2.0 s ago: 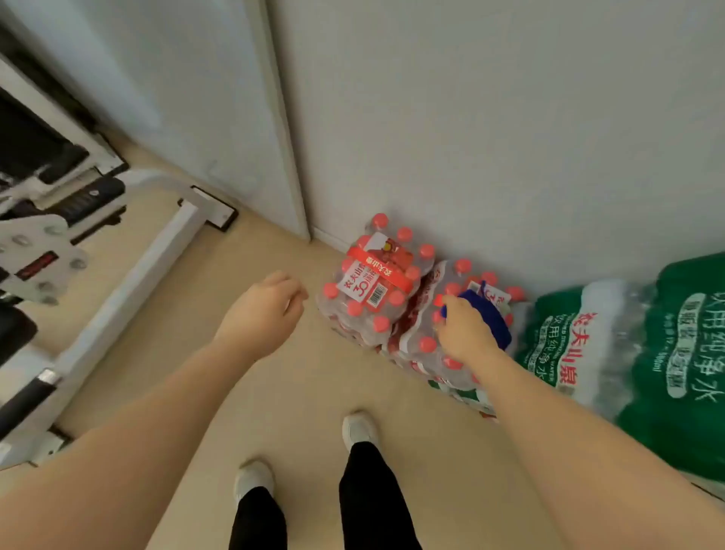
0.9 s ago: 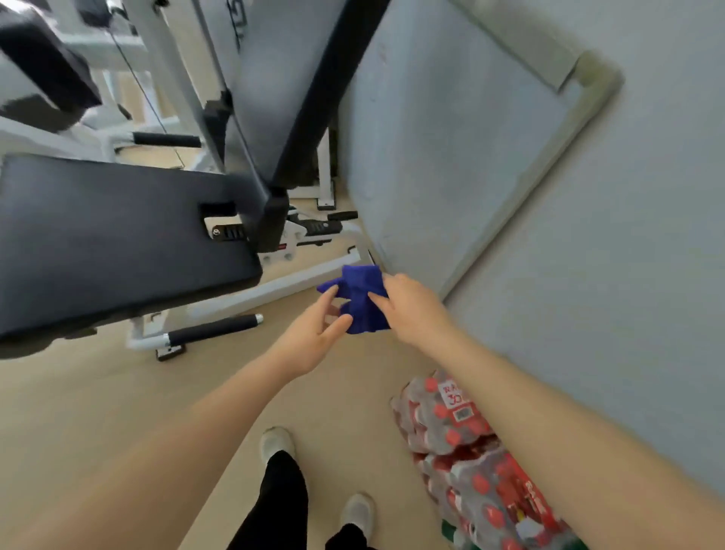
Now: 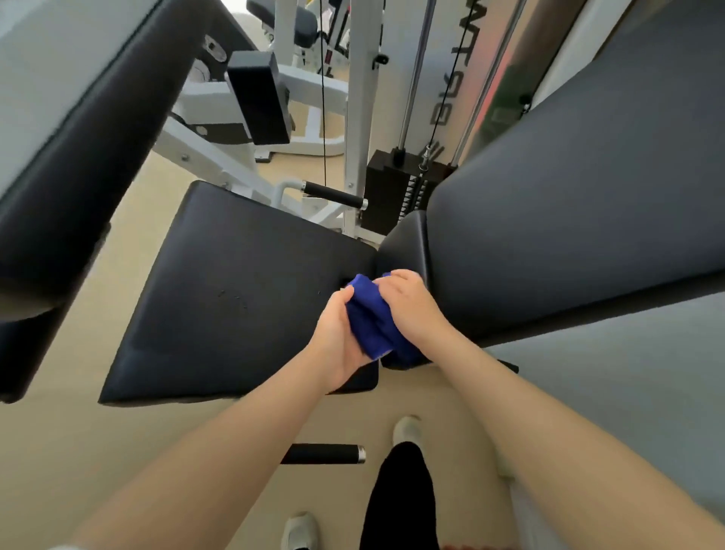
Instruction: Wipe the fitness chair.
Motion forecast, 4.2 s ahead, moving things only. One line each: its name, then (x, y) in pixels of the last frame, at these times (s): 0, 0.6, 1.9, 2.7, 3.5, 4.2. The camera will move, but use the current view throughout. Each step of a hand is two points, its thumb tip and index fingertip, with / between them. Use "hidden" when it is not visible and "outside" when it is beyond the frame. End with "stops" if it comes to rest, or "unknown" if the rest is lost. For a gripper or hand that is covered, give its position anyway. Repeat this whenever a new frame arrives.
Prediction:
blue towel: (376, 321) (338, 274) (330, 236) (356, 248) (336, 235) (295, 244)
left hand: (356, 291)/(384, 292) (314, 265)/(339, 266) (314, 300)/(303, 251) (313, 300)/(302, 251) (293, 302)/(258, 258) (279, 288)/(234, 242)
right hand: (382, 282)/(367, 287) (329, 282)/(319, 267) (336, 245)/(332, 235) (359, 262)/(357, 258) (346, 244)/(340, 231) (301, 263)/(298, 259)

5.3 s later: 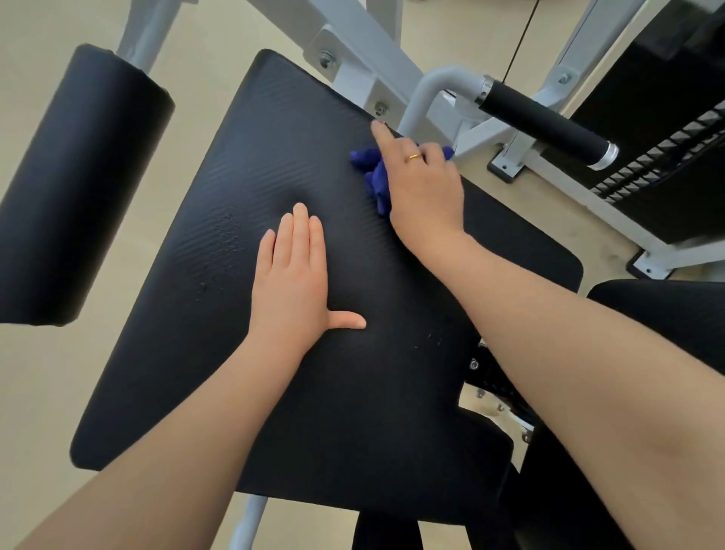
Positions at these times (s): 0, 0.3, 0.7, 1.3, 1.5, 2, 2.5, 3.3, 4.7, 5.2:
blue towel: (382, 177) (362, 212) (377, 165) (343, 193) (356, 141) (347, 98) (281, 102) (251, 152) (197, 211) (211, 211)
left hand: (371, 320)/(311, 210) (370, 318)/(311, 209) (370, 319)/(312, 209) (332, 252)/(311, 219) (283, 229)/(261, 204) (286, 239)/(205, 166) (286, 240)/(203, 166) (287, 243)/(207, 168) (254, 342)/(146, 278) (249, 339)/(140, 302)
right hand: (399, 180)/(383, 134) (364, 249)/(350, 208) (387, 190)/(361, 140) (346, 222)/(323, 197) (367, 160)/(342, 124) (356, 125)/(335, 98) (300, 128)/(276, 97) (278, 186)/(255, 170) (218, 224)/(190, 210) (227, 225)/(206, 210)

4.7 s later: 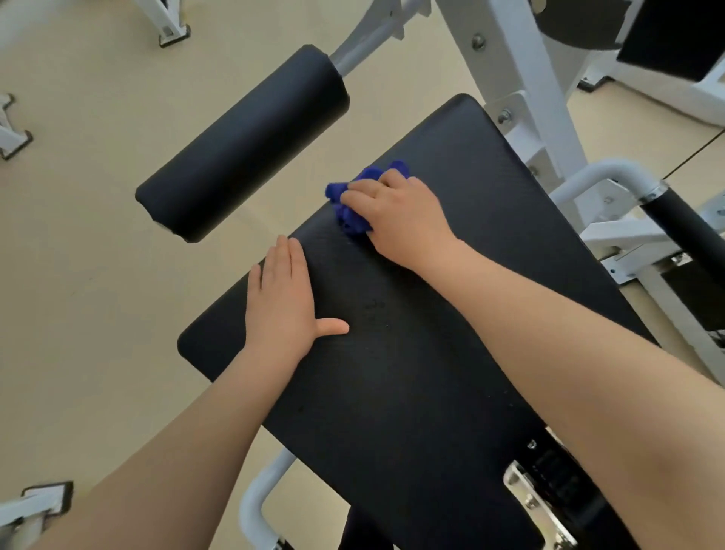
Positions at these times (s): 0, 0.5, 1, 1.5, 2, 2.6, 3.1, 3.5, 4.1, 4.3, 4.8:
blue towel: (357, 196) (368, 201) (383, 196) (398, 202) (403, 224) (391, 280) (375, 306) (415, 296) (446, 345) (439, 384) (442, 400)
left hand: (348, 322)/(295, 232) (347, 317)/(286, 248) (348, 316)/(288, 248) (347, 315)/(288, 251) (344, 317)/(288, 258) (370, 366)/(313, 311) (381, 414)/(318, 327) (382, 415)/(318, 327) (386, 409)/(350, 335) (419, 421)/(384, 348) (442, 463)/(385, 355)
right hand: (368, 213)/(351, 194) (375, 217)/(364, 198) (387, 209)/(377, 183) (408, 216)/(401, 183) (408, 240)/(402, 212) (397, 296)/(391, 269) (381, 328)/(376, 301) (418, 312)/(418, 293) (447, 362)/(447, 343) (448, 405)/(434, 384) (441, 432)/(435, 411)

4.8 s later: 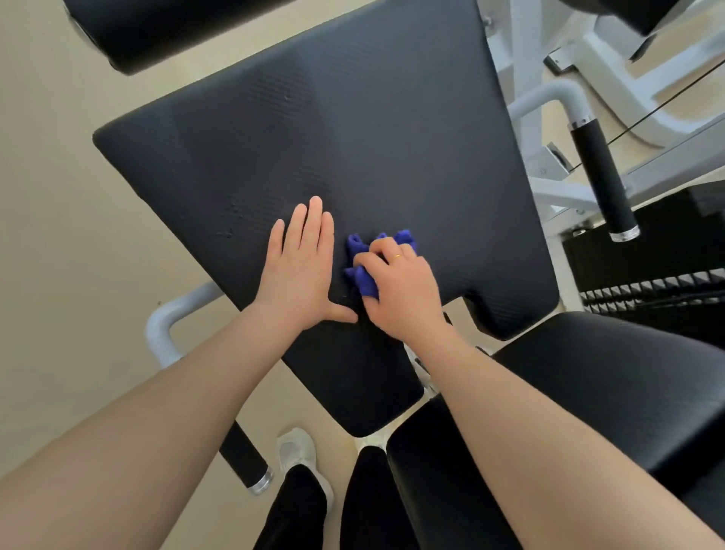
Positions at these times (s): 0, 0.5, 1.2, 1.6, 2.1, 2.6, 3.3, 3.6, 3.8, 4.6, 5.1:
blue towel: (368, 261) (384, 278) (463, 217) (433, 155) (443, 126) (323, 90) (260, 84) (303, 63) (225, 111) (282, 106) (230, 141)
left hand: (356, 312)/(325, 207) (366, 312)/(324, 207) (340, 257)/(319, 204) (327, 179)/(280, 78) (328, 183)/(257, 89) (295, 175)/(236, 77) (287, 175)/(220, 82) (274, 182)/(198, 87) (247, 206)/(163, 114) (234, 223)/(155, 135) (130, 191)/(120, 161)
right hand: (361, 287)/(360, 270) (377, 306)/(375, 286) (454, 224)/(474, 207) (428, 174)/(442, 144) (437, 142)/(455, 117) (333, 124)/(325, 99) (259, 100)/(256, 66) (302, 79)/(310, 49) (218, 128)/(215, 85) (286, 123)/(295, 83) (230, 151)/(234, 123)

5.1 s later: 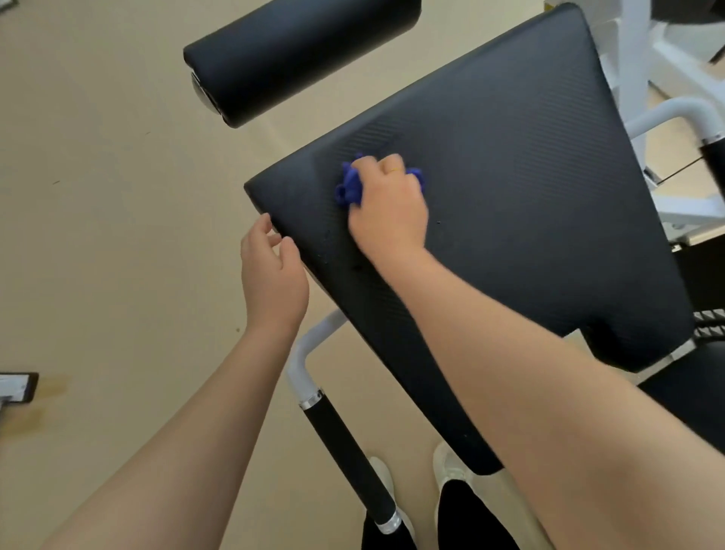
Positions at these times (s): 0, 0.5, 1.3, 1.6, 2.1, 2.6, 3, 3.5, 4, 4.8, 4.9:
blue towel: (360, 183) (362, 209) (407, 259) (413, 292) (448, 296) (515, 299) (431, 386) (459, 380) (494, 376) (464, 317) (425, 322)
left hand: (283, 235)/(271, 207) (291, 258)/(273, 209) (335, 310)/(308, 246) (348, 321)/(322, 257) (382, 338)/(335, 279) (403, 386)/(379, 322) (409, 384)/(376, 321) (404, 386)/(381, 321) (408, 391)/(384, 321) (357, 366)/(342, 306) (365, 360)/(343, 300)
right hand: (361, 192)/(364, 165) (365, 226)/(365, 202) (408, 272)/(398, 258) (414, 310)/(414, 279) (448, 312)/(459, 293) (516, 309)/(527, 282) (441, 400)/(440, 374) (464, 400)/(471, 364) (489, 393)/(509, 377) (483, 332)/(483, 309) (438, 336)/(437, 320)

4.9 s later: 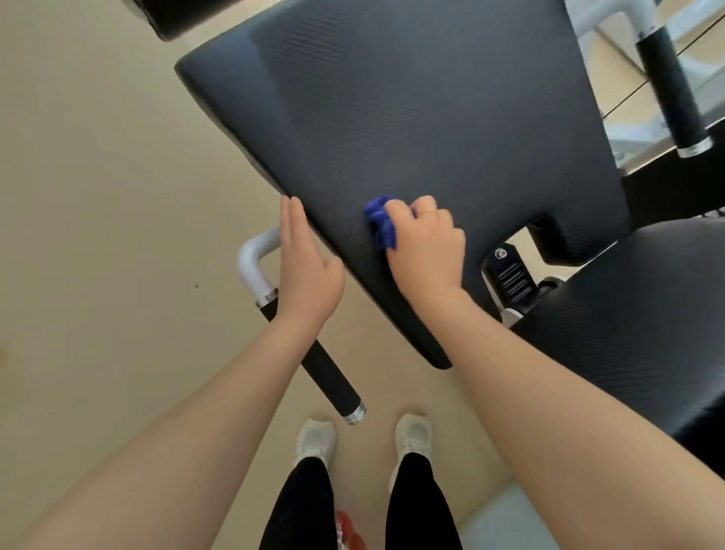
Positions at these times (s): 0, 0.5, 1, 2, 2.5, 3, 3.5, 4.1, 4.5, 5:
blue towel: (384, 221) (346, 168) (338, 56) (343, 208) (302, 165) (256, 124) (270, 105) (249, 72) (277, 5) outside
left hand: (325, 258)/(298, 198) (268, 185)/(245, 165) (239, 138)/(223, 121) (227, 226)/(247, 216) (241, 233)/(230, 197) (307, 193)/(286, 184) (306, 190)/(278, 180) (264, 173)/(262, 165) (213, 81)/(185, 47) (261, 59)/(235, 18)
right hand: (397, 234)/(396, 218) (365, 190)/(354, 167) (362, 72)/(349, 52) (318, 257)/(315, 259) (322, 202)/(307, 203) (303, 167)/(286, 174) (274, 157)/(255, 157) (218, 112)/(205, 111) outside outside

